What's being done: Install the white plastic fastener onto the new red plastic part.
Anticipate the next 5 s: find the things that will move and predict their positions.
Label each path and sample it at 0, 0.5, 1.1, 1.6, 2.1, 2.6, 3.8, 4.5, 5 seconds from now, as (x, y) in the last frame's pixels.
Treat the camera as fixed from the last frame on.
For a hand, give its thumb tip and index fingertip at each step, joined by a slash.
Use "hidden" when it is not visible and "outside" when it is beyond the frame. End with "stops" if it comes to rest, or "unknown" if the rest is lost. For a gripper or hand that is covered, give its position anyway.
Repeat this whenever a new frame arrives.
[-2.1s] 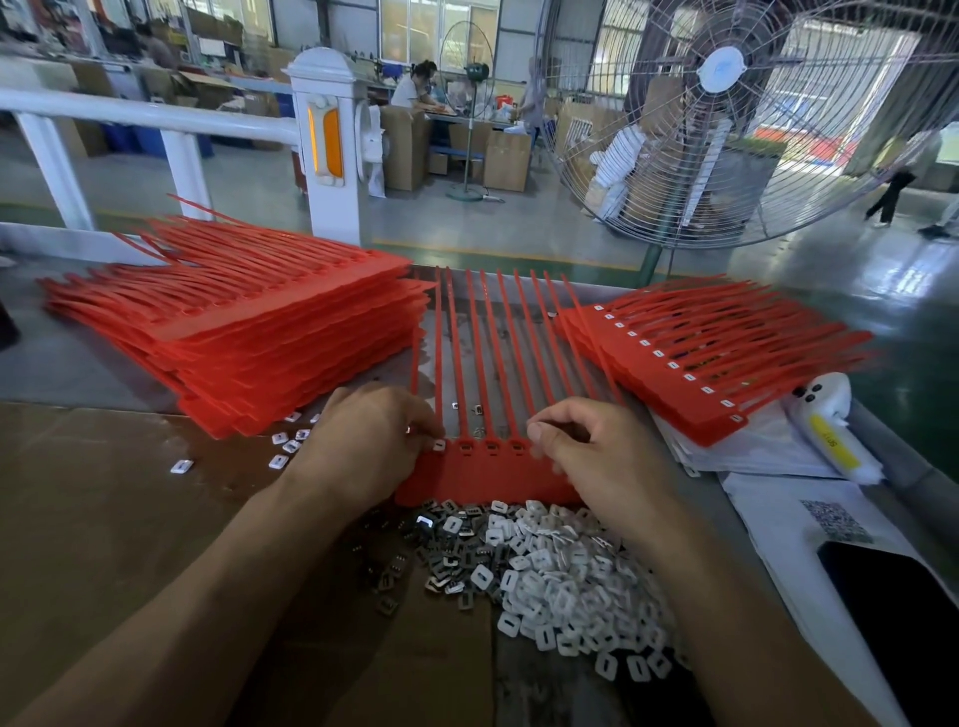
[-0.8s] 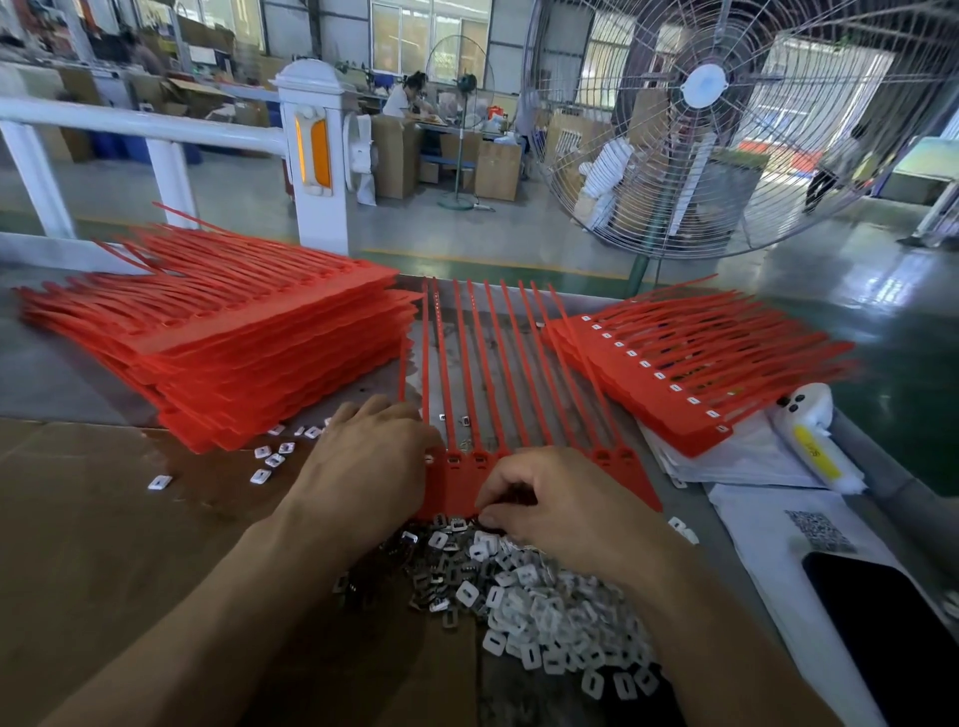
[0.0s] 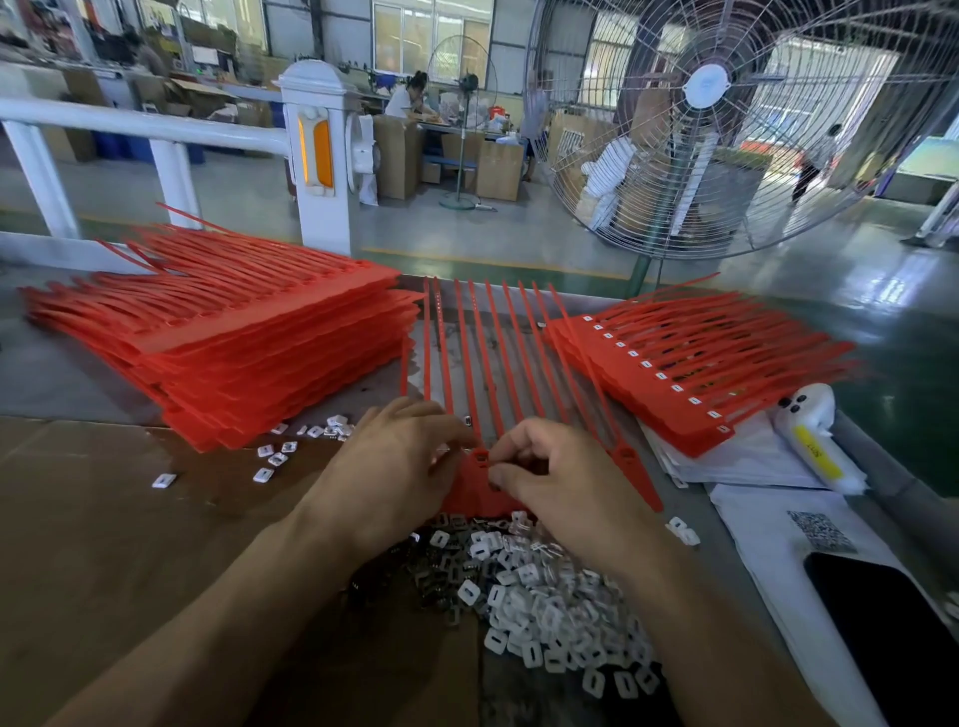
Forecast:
white plastic fastener: hidden (493, 454) (489, 439) (491, 438) (454, 454) (455, 458) hidden hidden hidden
white plastic fastener: hidden hidden hidden hidden hidden hidden hidden (513, 518) (506, 451)
left hand: (462, 447)/(483, 436) (490, 457)/(491, 453) (494, 452)/(494, 446) (496, 450)/(495, 436) (459, 445)/(453, 442) (456, 452)/(463, 435) (462, 453)/(470, 446) (460, 452)/(463, 447) (495, 453)/(499, 457)
right hand: (487, 466)/(490, 464) (497, 437)/(487, 435) (501, 422)/(485, 440) (504, 421)/(488, 442) (518, 432)/(518, 453) (515, 465)/(520, 477) (512, 531)/(506, 520) (509, 526)/(518, 520) (508, 451)/(504, 438)

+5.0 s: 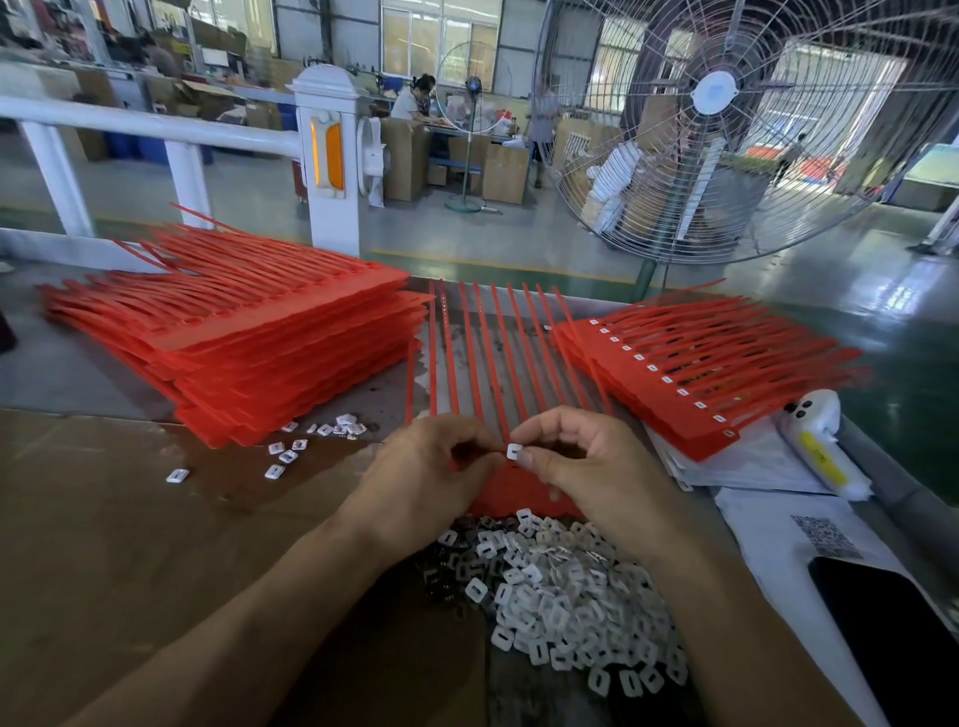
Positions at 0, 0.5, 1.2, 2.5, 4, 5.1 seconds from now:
white plastic fastener: (514, 451) (500, 440) (509, 439) (489, 453) hidden (489, 459)
left hand: (502, 453)/(507, 457) (505, 440)/(501, 457) (477, 428)/(477, 446) (460, 449)/(459, 433) stops
right hand: (515, 451)/(512, 439) (503, 449)/(494, 431) (505, 445)/(504, 429) (485, 447)/(483, 435) (486, 467)/(478, 461) (527, 570)/(523, 550)

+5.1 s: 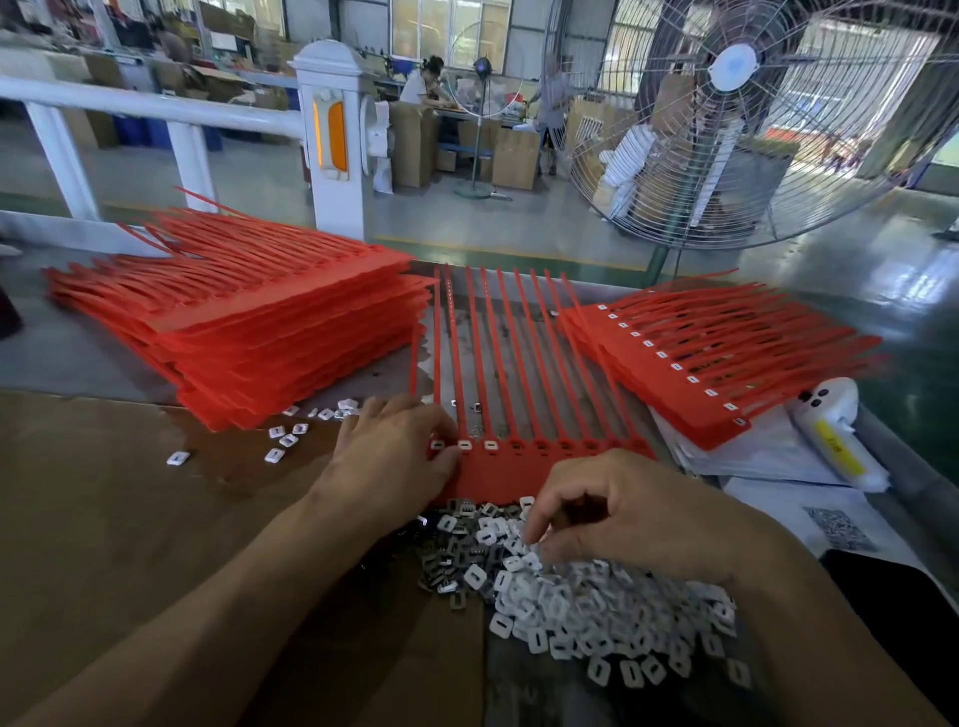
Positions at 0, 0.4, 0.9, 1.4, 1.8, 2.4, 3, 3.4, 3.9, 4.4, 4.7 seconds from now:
white plastic fastener: hidden (522, 546) (529, 490) (544, 443) (538, 445) (533, 436) (530, 434) (519, 436) (519, 444) stops
right hand: (528, 557)/(523, 536) (521, 547)/(526, 536) (525, 490)/(528, 493) (541, 453)/(524, 428) (547, 437)/(525, 418) (537, 438)/(522, 423) (534, 442)/(520, 418) (516, 439)/(509, 421) (534, 445)/(519, 419) (532, 449)/(510, 433) (528, 456)/(506, 442)

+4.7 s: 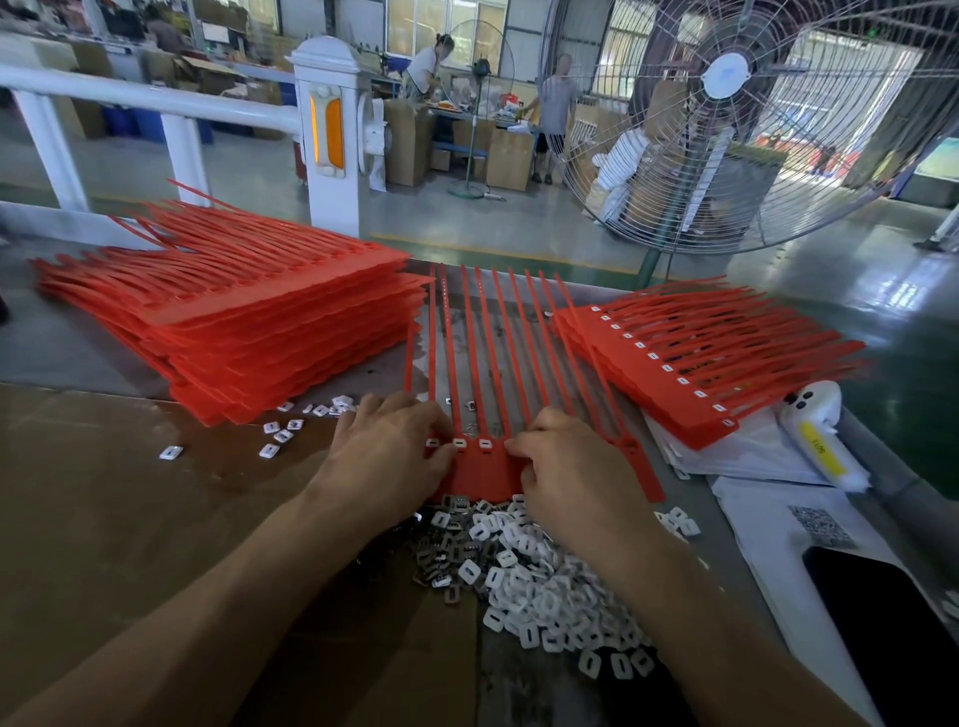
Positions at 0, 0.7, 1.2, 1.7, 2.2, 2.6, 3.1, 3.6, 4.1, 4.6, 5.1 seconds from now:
white plastic fastener: hidden hidden (514, 516) (528, 458) (539, 433) (543, 434) (536, 442) stops
right hand: (522, 454)/(500, 439) (522, 496)/(519, 492) (510, 523)/(520, 512) (525, 462)/(521, 453) (539, 441)/(531, 421) (544, 436)/(532, 420) (538, 437)/(524, 424) (557, 438)/(537, 429) (550, 437)/(532, 436) (554, 445)/(533, 443) (544, 477)/(530, 471)

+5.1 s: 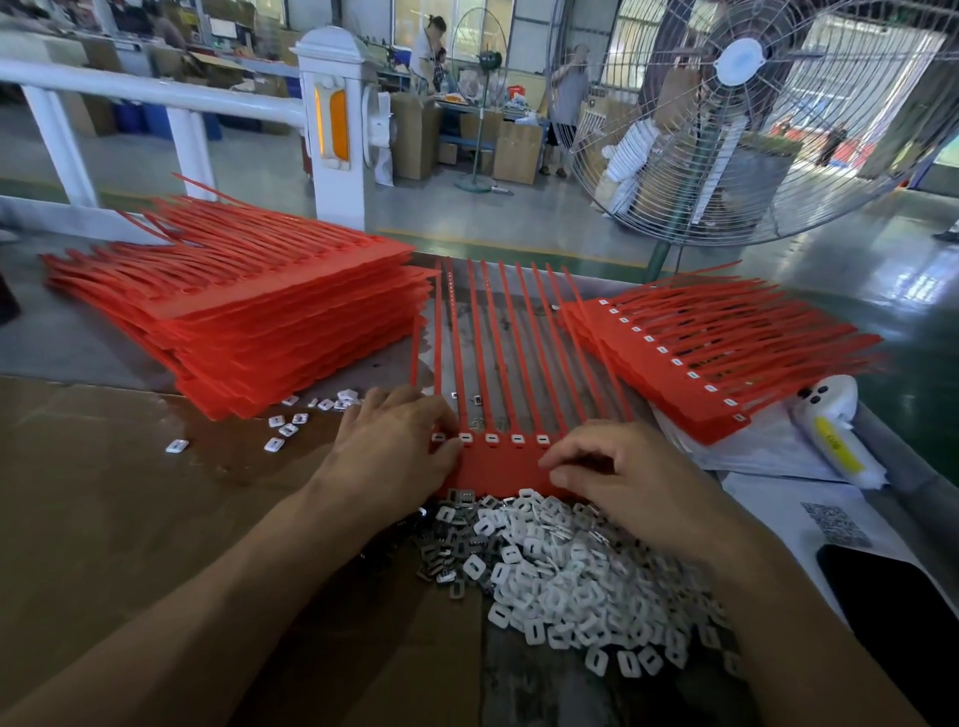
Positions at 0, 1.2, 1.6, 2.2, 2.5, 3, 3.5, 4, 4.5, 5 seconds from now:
white plastic fastener: hidden (519, 498) (545, 445) (573, 434) (568, 437) (570, 438) (566, 438) hidden hidden hidden
right hand: (550, 473)/(536, 467) (527, 494)/(525, 497) (552, 434)/(542, 440) (577, 423)/(565, 420) (571, 419)/(556, 421) (581, 418)/(567, 418) (586, 442)/(562, 430) (581, 439)/(558, 439) (548, 454)/(538, 450) (533, 504)/(539, 496)

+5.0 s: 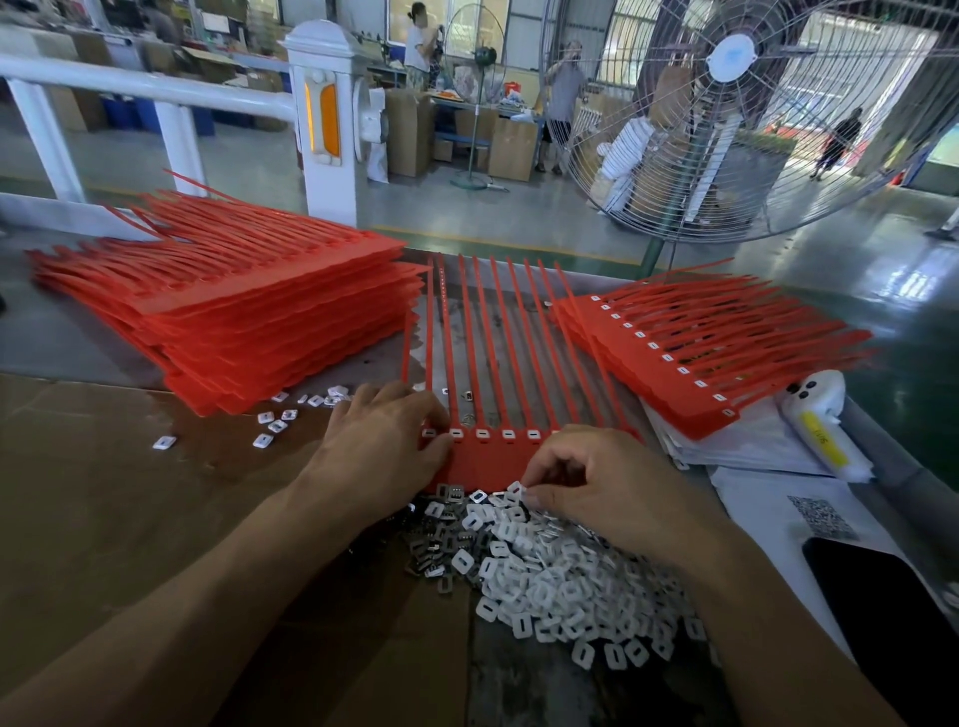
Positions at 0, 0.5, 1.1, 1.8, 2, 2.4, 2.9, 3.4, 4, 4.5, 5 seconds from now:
white plastic fastener: (526, 492) (569, 419) (591, 406) (587, 426) (584, 431) (580, 433) (582, 433) (581, 434) hidden hidden (583, 435)
white plastic fastener: hidden hidden hidden hidden hidden hidden hidden hidden hidden (529, 456) (604, 394)
right hand: (521, 498)/(527, 490) (568, 420)/(558, 411) (597, 397)/(590, 403) (593, 409)/(592, 423) (590, 413)/(587, 424) (585, 414)/(586, 426) (584, 415)/(587, 423) (593, 418)/(584, 418) (527, 468)/(518, 458) (527, 456)/(529, 456) (610, 392)/(602, 378)

